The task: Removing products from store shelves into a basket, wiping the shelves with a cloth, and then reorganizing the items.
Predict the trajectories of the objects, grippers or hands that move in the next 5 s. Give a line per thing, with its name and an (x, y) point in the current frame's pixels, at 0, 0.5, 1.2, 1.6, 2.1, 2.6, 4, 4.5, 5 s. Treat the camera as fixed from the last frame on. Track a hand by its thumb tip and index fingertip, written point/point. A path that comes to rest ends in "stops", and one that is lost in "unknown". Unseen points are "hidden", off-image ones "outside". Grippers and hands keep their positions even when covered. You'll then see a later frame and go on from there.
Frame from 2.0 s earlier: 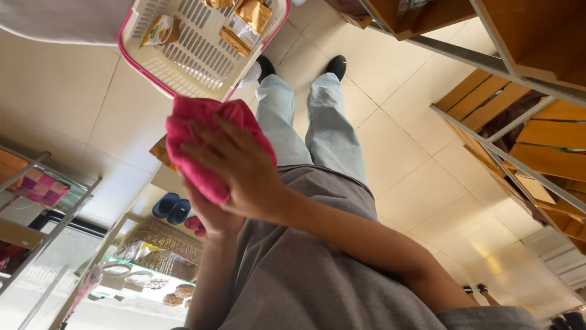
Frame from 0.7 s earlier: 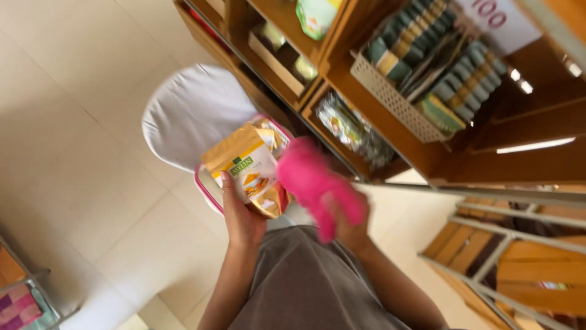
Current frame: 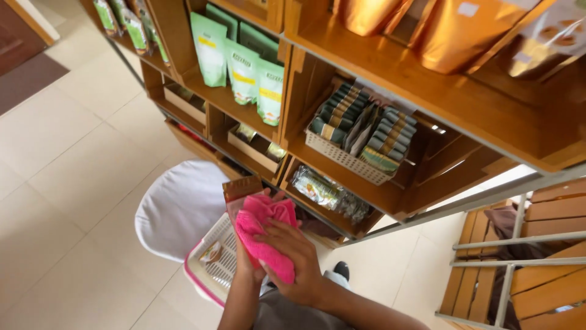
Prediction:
pink cloth: (266, 231) (363, 219) (497, 153) (501, 150) (493, 157) (556, 129) (563, 98) outside (454, 233)
small gold pouch with white label: (244, 200) (315, 183) outside outside (585, 51) outside outside outside hidden
left hand: (235, 208)/(267, 188) (283, 166)/(289, 157) outside (569, 28)/(564, 27) (522, 64)/(531, 44) (571, 72)/(533, 38) outside/(584, 8) (584, 98)/(548, 37) (438, 168)/(468, 145)
right hand: (262, 258)/(256, 233) (362, 225)/(357, 202) (518, 134)/outside (524, 126)/(584, 73) (520, 135)/(572, 80) outside outside outside (474, 202)/(481, 166)

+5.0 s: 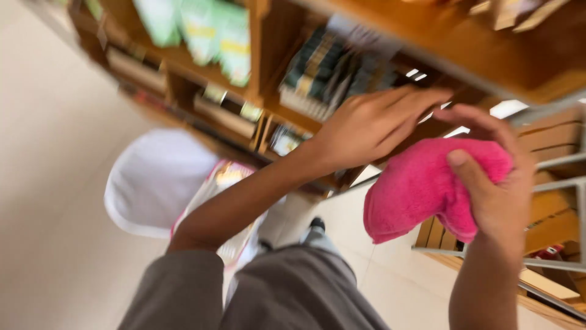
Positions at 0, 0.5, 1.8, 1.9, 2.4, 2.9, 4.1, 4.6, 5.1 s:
pink cloth: (430, 186) (256, 229) (286, 186) (289, 194) (333, 198) (315, 157) (297, 147) (264, 179) (355, 172)
small gold pouch with white label: hidden (236, 197) (243, 185) (274, 200) (328, 220) (305, 201) hidden (252, 112) (257, 89)
left hand: (414, 119)/(445, 90) (242, 243)/(234, 234) (223, 186)/(217, 184) (257, 191)/(252, 187) (310, 197)/(308, 187) (288, 179)/(304, 168) (263, 130)/(291, 118) (255, 164)/(277, 138) (251, 82)/(225, 32)
right hand: (451, 152)/(459, 113) (248, 221)/(249, 217) (295, 178)/(293, 177) (296, 186)/(293, 183) (331, 200)/(329, 186) (314, 187)/(309, 154) (296, 157)/(296, 125) (264, 204)/(253, 172) (363, 163)/(365, 113)

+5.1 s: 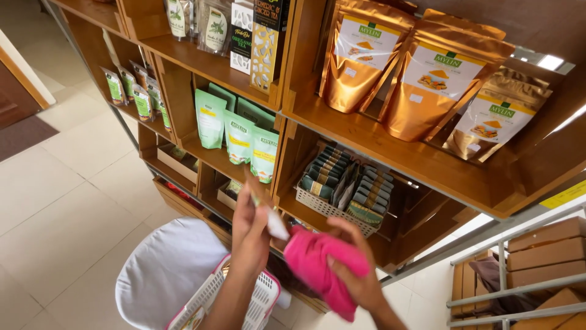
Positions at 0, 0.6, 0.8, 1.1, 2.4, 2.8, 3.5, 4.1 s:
pink cloth: (322, 266) (336, 159) (337, 158) (340, 160) outside (240, 318) (302, 248) (293, 229)
small gold pouch with white label: (267, 209) (358, 61) (350, 65) (350, 68) hidden hidden (346, 74) (346, 74)
small gold pouch with white label: (194, 319) hidden hidden hidden outside (224, 298) (293, 227) (286, 267)
left hand: (264, 208)/(253, 179) (364, 65)/(336, 40) (358, 69)/(325, 42) (347, 87)/(312, 48) outside (206, 303)/(211, 296) (270, 234)/(296, 230) (272, 249)/(285, 235)
right hand: (327, 260)/(328, 229) (341, 130)/(367, 107) (343, 128)/(363, 107) (344, 127)/(344, 115) outside/(194, 318) (233, 299)/(232, 298) (288, 275)/(285, 251) (292, 243)/(293, 218)

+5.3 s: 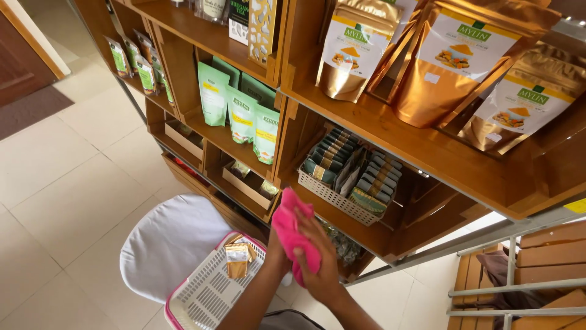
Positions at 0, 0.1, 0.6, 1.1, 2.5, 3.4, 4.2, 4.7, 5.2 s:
pink cloth: (295, 231) (290, 227) (294, 235) (323, 271) (428, 192) (265, 296) (249, 217) (289, 212) (289, 220)
small gold pouch with white label: hidden hidden (294, 281) (285, 204) (422, 84) hidden hidden (421, 88) (421, 88)
small gold pouch with white label: (237, 259) (237, 259) (237, 259) (237, 259) hidden (243, 265) (227, 254) (266, 195) (262, 193)
left hand: (294, 209)/(304, 208) (287, 216)/(298, 203) (287, 232)/(308, 218) (282, 192)/(277, 174) (418, 104)/(383, 52) (249, 281)/(228, 272) (225, 257)/(235, 259) (262, 215)/(284, 202) (255, 210)/(283, 195)
right hand: (300, 238)/(297, 219) (291, 244)/(292, 224) (291, 247)/(291, 230) (330, 274)/(331, 253) (425, 164)/(447, 132) (254, 282)/(256, 269) (248, 232)/(244, 217) (276, 236)/(274, 213) (277, 237)/(273, 221)

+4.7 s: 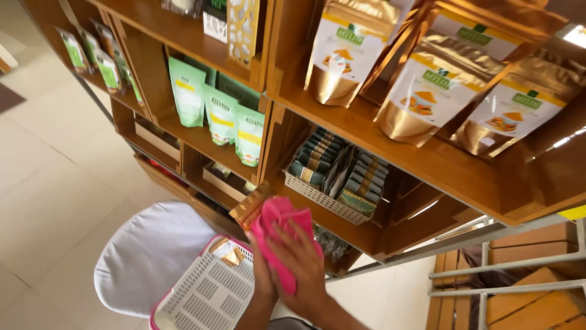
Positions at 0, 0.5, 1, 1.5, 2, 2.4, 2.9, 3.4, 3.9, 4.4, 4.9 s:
pink cloth: (284, 237) (285, 248) (301, 249) (291, 256) (368, 281) (443, 245) (446, 247) (444, 253) (423, 228) (412, 203) (434, 275)
small gold pouch with white label: (432, 93) (432, 93) (432, 93) (432, 93) (432, 93) (432, 93) (432, 93) (432, 93) (436, 100) (425, 90) (420, 97)
small gold pouch with white label: (255, 213) (252, 215) (229, 220) (264, 264) (347, 209) (539, 126) (514, 125) (518, 129) (533, 135) (533, 135) (524, 125)
left hand: (252, 235)/(275, 217) (244, 234)/(275, 213) (203, 226)/(231, 213) (244, 224)/(261, 217) (319, 191)/(309, 163) (520, 117)/(520, 73) (493, 132)/(482, 104) (482, 160)/(476, 104) (440, 135)/(396, 72) (414, 127)/(385, 82) (498, 166)/(484, 127)
right hand: (271, 264)/(268, 239) (273, 269)/(268, 253) (320, 247)/(318, 240) (293, 253)/(287, 238) (372, 262)/(378, 228) (465, 217)/(509, 178) (467, 220)/(499, 177) (459, 223)/(491, 181) (450, 195)/(460, 147) (436, 162)/(435, 129) (454, 252)/(459, 200)

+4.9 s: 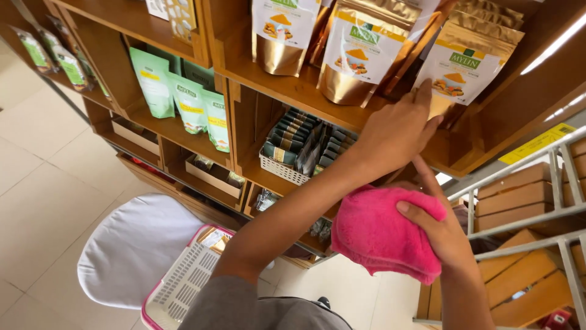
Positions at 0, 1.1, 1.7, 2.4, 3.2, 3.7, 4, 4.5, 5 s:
pink cloth: (386, 232) (348, 246) (246, 280) (239, 272) (227, 251) (276, 206) (294, 181) (326, 163) (393, 181)
small gold pouch with white label: (458, 73) (467, 58) stops
small gold pouch with white label: (216, 240) (216, 240) (216, 240) (223, 243) (216, 252) (250, 207) (265, 194) (292, 175) (435, 82)
left hand: (439, 118)/(425, 81) (405, 150)/(404, 112) (217, 287)/(208, 285) (236, 238)/(227, 255) (224, 273)/(245, 259) (263, 219)/(270, 207) (270, 220)/(286, 222) (301, 185)/(315, 171) (430, 78)/(420, 69)
right hand: (401, 207)/(409, 158) (354, 215)/(355, 187) (234, 268)/(237, 252) (233, 263)/(235, 252) (226, 268)/(221, 244) (271, 225)/(267, 200) (288, 200)/(284, 180) (317, 179)/(315, 158) (403, 159)/(444, 115)

